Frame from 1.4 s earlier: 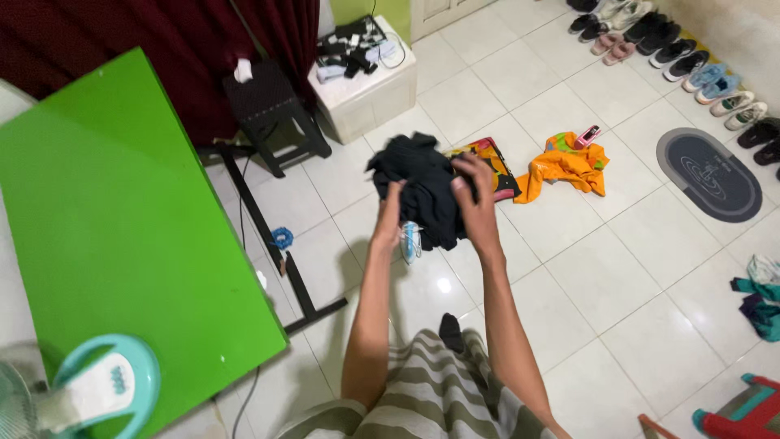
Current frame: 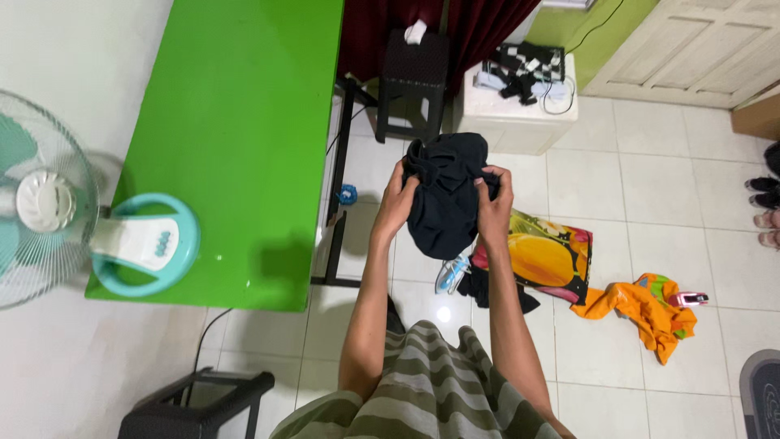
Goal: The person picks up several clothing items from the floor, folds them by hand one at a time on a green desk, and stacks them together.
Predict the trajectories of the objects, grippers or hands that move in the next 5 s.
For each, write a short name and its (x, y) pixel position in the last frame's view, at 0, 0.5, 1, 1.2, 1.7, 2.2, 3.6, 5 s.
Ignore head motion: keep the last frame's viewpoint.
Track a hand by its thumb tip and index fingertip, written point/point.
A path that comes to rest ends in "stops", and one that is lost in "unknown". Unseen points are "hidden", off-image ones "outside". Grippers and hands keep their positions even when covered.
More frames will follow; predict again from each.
dark navy garment with white label: (446, 193) (413, 131) (397, 75) (388, 38) outside outside outside outside
left hand: (417, 174)/(412, 154) (385, 103)/(376, 97) (357, 53)/(352, 48) (348, 22)/(323, 12) outside outside outside outside
right hand: (480, 178)/(486, 171) (445, 104)/(449, 99) (436, 37)/(438, 33) outside outside outside outside outside

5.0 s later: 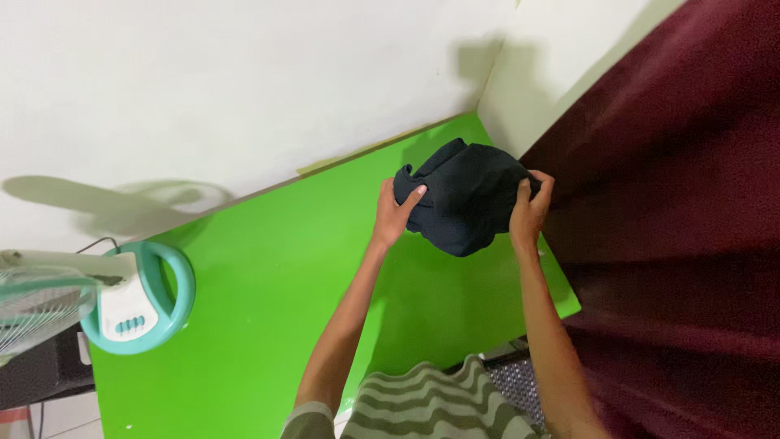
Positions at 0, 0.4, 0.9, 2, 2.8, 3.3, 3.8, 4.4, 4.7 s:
dark navy garment with white label: (466, 195) (443, 157) (439, 157) (440, 196) (440, 196) (440, 196) hidden hidden hidden
left hand: (422, 190)/(408, 184) (432, 176)/(416, 145) (431, 185)/(422, 156) (338, 293)/(313, 271) outside outside outside outside outside
right hand: (526, 182)/(530, 175) (468, 153)/(485, 127) (442, 178)/(449, 153) (397, 239)/(393, 235) (263, 394)/(262, 392) outside outside outside outside

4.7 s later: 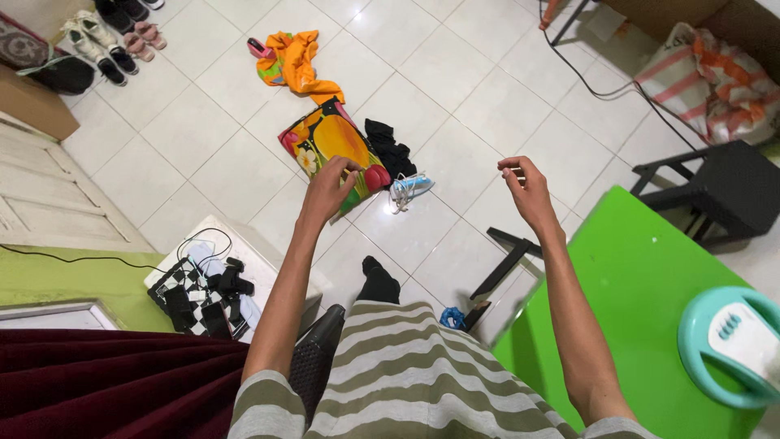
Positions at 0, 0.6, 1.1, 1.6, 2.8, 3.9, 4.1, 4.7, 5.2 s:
black garment: (390, 149) (390, 149) (390, 149) (390, 149) (390, 149) (417, 111) (422, 100) (446, 35) (441, 58)
left hand: (356, 174)/(356, 169) (329, 115)/(330, 110) (328, 90)/(328, 86) (338, 74)/(336, 65) (366, 136)/(367, 130) (405, 67)/(378, 29) (425, 49)/(420, 12) outside outside
right hand: (506, 169)/(502, 165) (459, 99)/(459, 91) (445, 73)/(443, 64) (438, 61)/(436, 55) (402, 149)/(399, 143) (430, 8)/(428, 7) outside outside outside

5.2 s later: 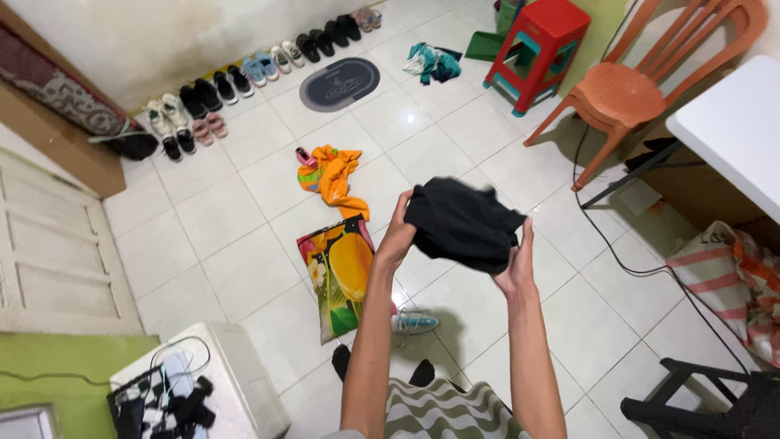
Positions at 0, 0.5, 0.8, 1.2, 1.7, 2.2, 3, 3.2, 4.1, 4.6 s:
black garment: (464, 224) (397, 252) (343, 270) (269, 306) (199, 384) outside outside outside outside outside
left hand: (425, 212)/(420, 191) (342, 251)/(357, 235) (307, 266)/(312, 258) (216, 330)/(231, 321) (141, 433)/(154, 417) outside outside outside outside outside
right hand: (527, 222)/(490, 212) (412, 235)/(420, 212) (354, 252)/(355, 232) (283, 278)/(283, 261) (199, 347)/(202, 330) (141, 418)/(140, 398) outside outside outside outside

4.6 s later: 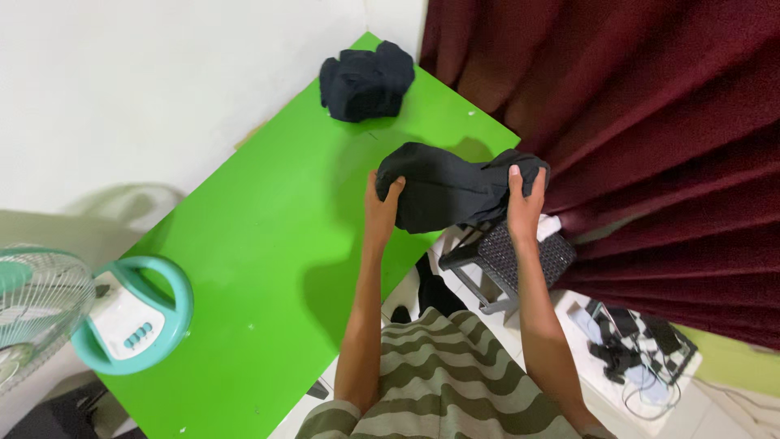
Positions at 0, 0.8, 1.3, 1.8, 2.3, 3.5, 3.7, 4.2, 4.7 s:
black garment: (451, 187) (378, 119) (330, 62) (326, 62) (325, 64) (336, 52) stops
left hand: (400, 178)/(395, 172) (328, 94)/(319, 95) (310, 44)/(274, 37) (297, 25)/(300, 17) (283, 34)/(271, 53) (283, 30)/(261, 10) (263, 50)/(244, 33) (227, 120)/(215, 116) (216, 254)/(214, 256)
right hand: (515, 168)/(523, 161) (426, 66)/(433, 65) (343, 9)/outside (321, 23)/outside (322, 20)/(325, 3) (330, 30)/(328, 8) (331, 20)/outside (270, 63)/(258, 52) (223, 165)/(214, 166)

